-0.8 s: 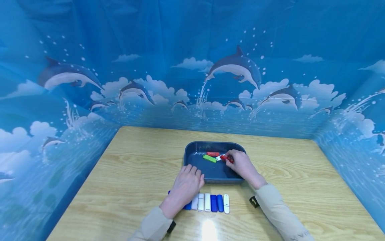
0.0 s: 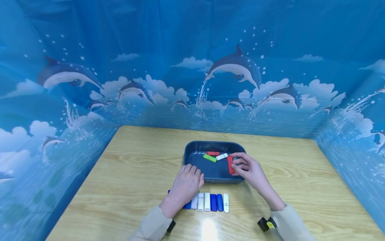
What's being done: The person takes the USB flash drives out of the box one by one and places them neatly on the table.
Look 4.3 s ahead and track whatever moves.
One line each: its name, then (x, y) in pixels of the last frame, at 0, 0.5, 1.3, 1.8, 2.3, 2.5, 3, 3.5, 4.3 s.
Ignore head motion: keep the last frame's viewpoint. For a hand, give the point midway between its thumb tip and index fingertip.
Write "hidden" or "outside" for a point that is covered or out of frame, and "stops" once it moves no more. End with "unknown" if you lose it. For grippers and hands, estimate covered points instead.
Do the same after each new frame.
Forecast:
red USB flash drive: (231, 165) (235, 189) (234, 203) stops
right hand: (231, 161) (235, 185) (233, 200) (232, 200) (233, 197) (234, 192) (230, 164) (224, 157) (224, 164)

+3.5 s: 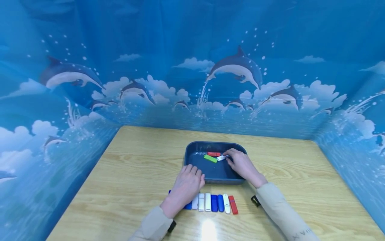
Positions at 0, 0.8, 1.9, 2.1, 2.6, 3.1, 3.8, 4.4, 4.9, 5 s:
white USB flash drive: (222, 157) (225, 165) (231, 162) (234, 167) (242, 187) (240, 201) (240, 203) stops
right hand: (224, 158) (225, 165) (231, 159) (235, 163) (242, 184) (238, 199) (238, 200) (236, 184) (222, 163) (219, 161)

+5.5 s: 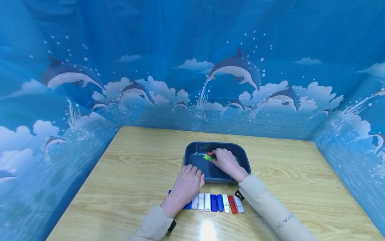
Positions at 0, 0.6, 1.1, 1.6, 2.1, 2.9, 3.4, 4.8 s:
green USB flash drive: (209, 158) (209, 163) (212, 162) (226, 161) (242, 177) (248, 200) (246, 203) (246, 204)
right hand: (210, 158) (208, 164) (210, 162) (225, 158) (240, 174) (245, 198) (243, 199) (218, 160)

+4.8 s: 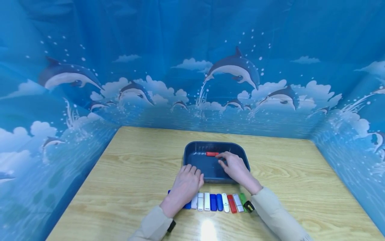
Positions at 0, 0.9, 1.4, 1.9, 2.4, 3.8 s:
red USB flash drive: (212, 154) (215, 161) (215, 163) (219, 162) (231, 162) (252, 201)
right hand: (217, 160) (214, 161) (215, 165) (216, 160) (229, 158) (248, 197)

